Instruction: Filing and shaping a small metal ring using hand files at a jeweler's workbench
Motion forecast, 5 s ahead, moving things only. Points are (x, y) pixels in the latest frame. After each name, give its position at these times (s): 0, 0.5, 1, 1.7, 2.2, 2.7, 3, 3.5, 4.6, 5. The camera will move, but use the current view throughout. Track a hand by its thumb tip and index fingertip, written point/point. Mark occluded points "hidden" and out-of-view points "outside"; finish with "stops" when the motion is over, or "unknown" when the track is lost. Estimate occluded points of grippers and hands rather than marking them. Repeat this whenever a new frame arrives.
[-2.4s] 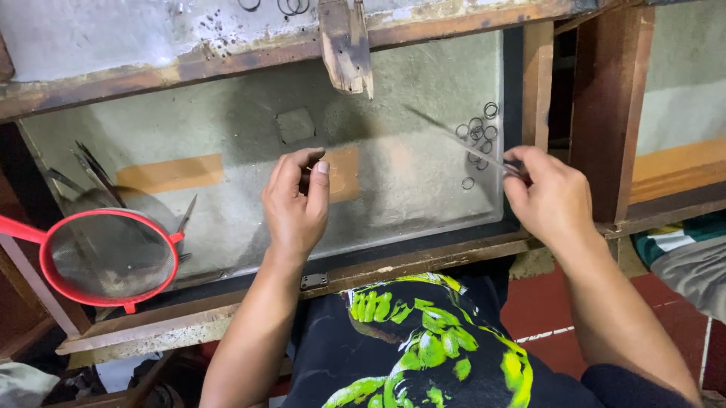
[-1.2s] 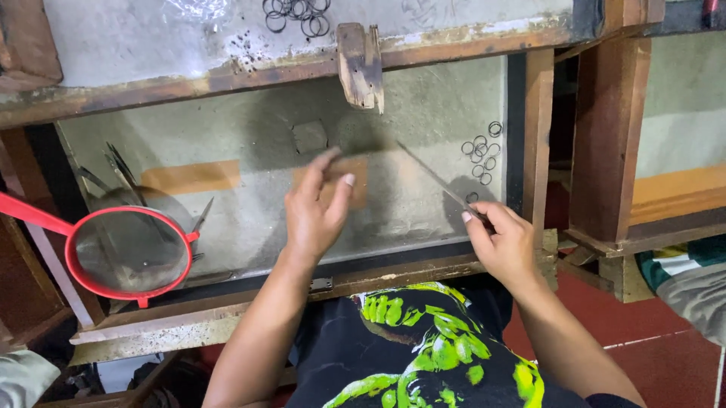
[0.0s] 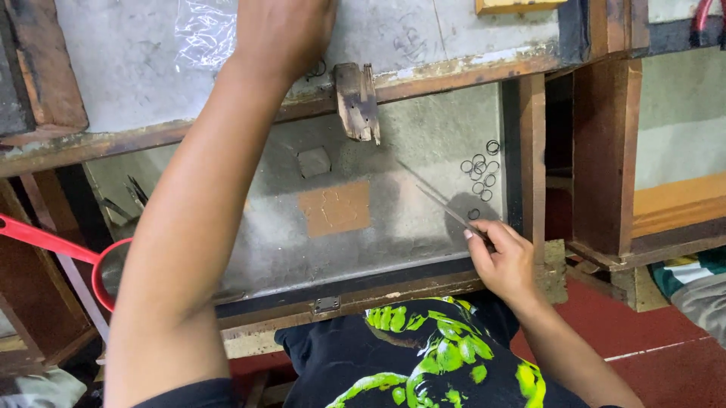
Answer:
flat metal hand file: (445, 206) (444, 204) (440, 200) (431, 200) (410, 204) (410, 195) (415, 208) (412, 250) (399, 245) (401, 251)
small dark metal ring: hidden hidden hidden (403, 225) (396, 227) (401, 231) (403, 239) (408, 243) hidden hidden
right hand: (471, 234)/(470, 226) (471, 234)/(471, 227) (469, 233)/(470, 225) (427, 227)/(424, 213) (404, 228)/(401, 225) (407, 234)/(408, 228) (407, 239)/(413, 235) (409, 248)/(416, 243) (405, 243)/(406, 237) (402, 247)/(405, 239)

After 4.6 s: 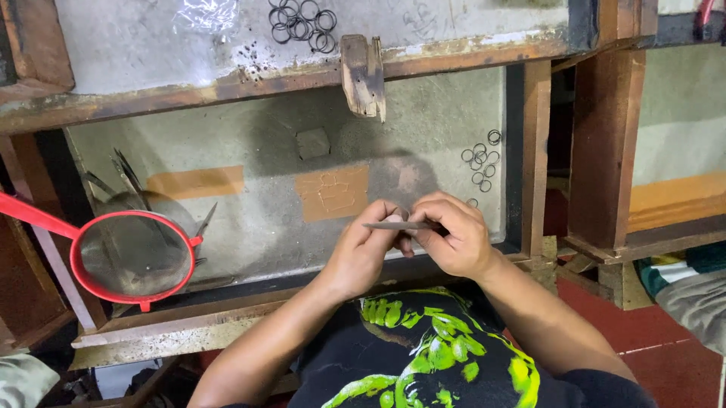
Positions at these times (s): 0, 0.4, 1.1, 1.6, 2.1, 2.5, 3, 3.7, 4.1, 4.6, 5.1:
flat metal hand file: (404, 226) (406, 232) (414, 217) (412, 214) (393, 217) (397, 231) (415, 224) (415, 187) (411, 171) (415, 157) (433, 122)
small dark metal ring: hidden hidden (403, 225) (404, 219) (405, 226) hidden hidden (415, 226) (408, 218) (405, 198) (391, 145)
left hand: (399, 215)/(409, 230) (397, 214)/(409, 229) (393, 217)/(406, 225) (396, 217)/(406, 225) (399, 218)/(404, 232) (399, 215)/(405, 234) (405, 223)/(407, 235) (413, 231)/(416, 209) (402, 221)/(404, 210) (401, 197)/(402, 187) (392, 147)/(405, 146)
right hand: (410, 224)/(412, 218) (408, 227)/(410, 220) (413, 216)/(416, 213) (407, 218)/(404, 215) (403, 229)/(406, 223) (406, 229)/(407, 225) (411, 233)/(415, 221) (412, 222)/(414, 220) (412, 213)/(411, 214) (406, 200)/(401, 195) (449, 168)/(433, 158)

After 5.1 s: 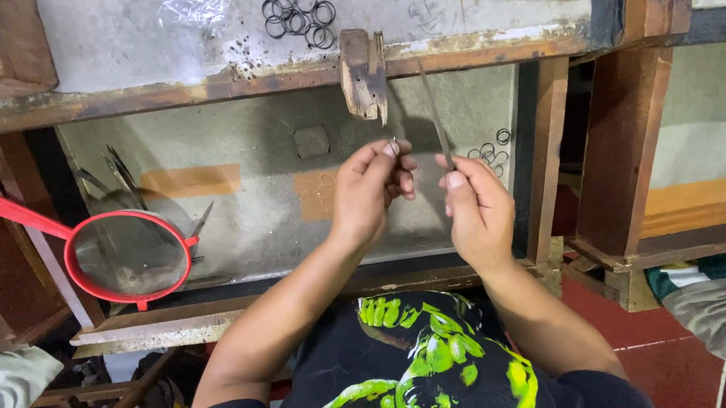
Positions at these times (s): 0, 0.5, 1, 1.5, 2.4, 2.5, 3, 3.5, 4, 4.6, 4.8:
flat metal hand file: (438, 125) (428, 154) (419, 152) (425, 148) (394, 122) (393, 119) (391, 115) (407, 121) (387, 108) (394, 117) (395, 118)
small dark metal ring: (392, 147) (381, 127) (381, 128) (382, 132) (382, 128) stops
left hand: (393, 149)/(407, 148) (384, 130)/(396, 138) (380, 131)/(394, 143) (383, 130)/(396, 141) (381, 128)/(391, 143) (381, 128)/(390, 143) (380, 127)/(391, 141) (380, 126)/(390, 143) stops
right hand: (454, 175)/(436, 163) (455, 193)/(449, 170) (446, 183)/(439, 163) (450, 190)/(438, 167) (433, 169)/(420, 145) (431, 166)/(418, 140) (429, 162)/(415, 136) (438, 164)/(426, 139) (421, 148)/(403, 125) (426, 162)/(411, 138) (426, 163)/(412, 139)

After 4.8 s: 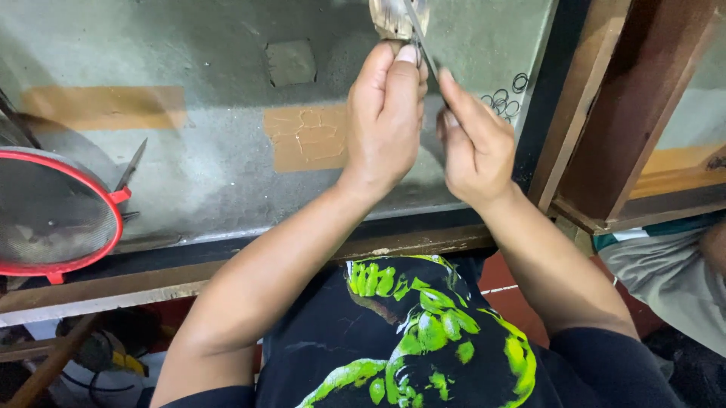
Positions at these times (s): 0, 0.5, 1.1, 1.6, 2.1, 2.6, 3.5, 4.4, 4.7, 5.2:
flat metal hand file: (423, 43) (420, 37) (414, 20) (415, 25) (416, 33) (418, 37) (460, 97) (445, 78) (424, 41) (418, 37)
right hand: (452, 111)/(446, 76) (445, 103)/(441, 66) (442, 77)/(432, 34) (441, 82)/(433, 41) (443, 96)/(436, 55) (443, 93)/(435, 51) (485, 148)/(497, 123) (482, 126)/(485, 103) (461, 80)/(461, 55) (456, 73)/(450, 45)

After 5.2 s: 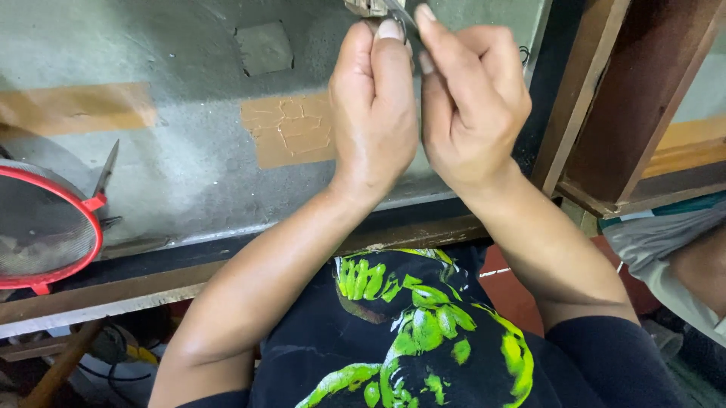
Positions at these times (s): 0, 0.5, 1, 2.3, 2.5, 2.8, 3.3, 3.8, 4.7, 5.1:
flat metal hand file: (399, 14) outside outside (420, 38) outside (418, 36) (462, 42) (440, 60) (400, 7) (480, 10)
small dark metal ring: (398, 28) (400, 27) (398, 27) (401, 24) (402, 23) (397, 22) (397, 25) (396, 31) (402, 27) (426, 81)
left hand: (385, 32)/(392, 69) (387, 30)/(398, 66) (385, 32)/(392, 69) (388, 27)/(385, 76) (389, 30)/(388, 74) (391, 30)/(385, 71) (390, 28)/(405, 62) (390, 38)/(409, 56) (395, 27)/(385, 63) (420, 86)/(417, 79)
right hand: (446, 53)/(435, 21) (439, 43)/(432, 11) (435, 41)/(427, 8) (473, 94)/(466, 67) (450, 46)/(439, 17) (472, 93)/(466, 66) (493, 106)/(501, 76) (479, 115)/(485, 87) (464, 70)/(457, 43) (468, 108)/(469, 82)

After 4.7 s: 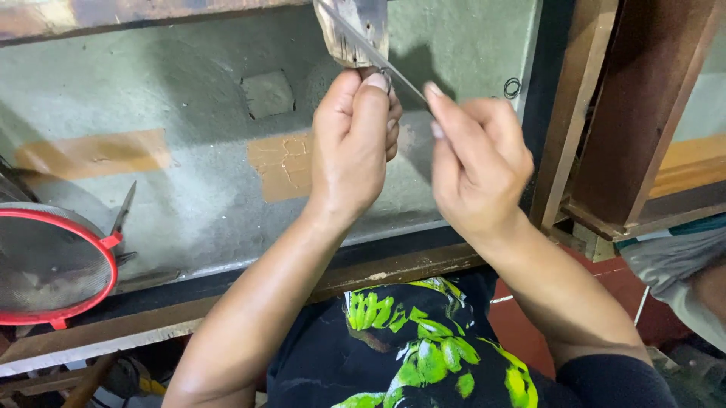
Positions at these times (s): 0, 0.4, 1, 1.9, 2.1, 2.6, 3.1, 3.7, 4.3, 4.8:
flat metal hand file: (383, 61) (456, 60) (469, 71) (455, 69) (470, 66) (481, 84) (527, 85) (432, 132) (429, 123) (497, 71)
small dark metal ring: (386, 78) (411, 125) (442, 159) (439, 170) (445, 177) (441, 185) (455, 183) (452, 174) (461, 173) (449, 155)
left hand: (380, 79)/(372, 110) (405, 130)/(403, 123) (423, 162)/(436, 156) (426, 162)/(440, 153) (439, 168)/(451, 147) (434, 179)/(448, 169) (428, 189)/(449, 176) (446, 176)/(446, 184) (460, 182)/(457, 186) (432, 151)/(439, 157)
right hand: (448, 112)/(437, 91) (451, 147)/(453, 123) (460, 151)/(458, 146) (458, 161)/(449, 165) (460, 167)/(447, 167) (456, 183)/(437, 188) (478, 173)/(462, 173) (469, 167)/(473, 159) (478, 162)/(470, 162) (484, 159)/(472, 148)

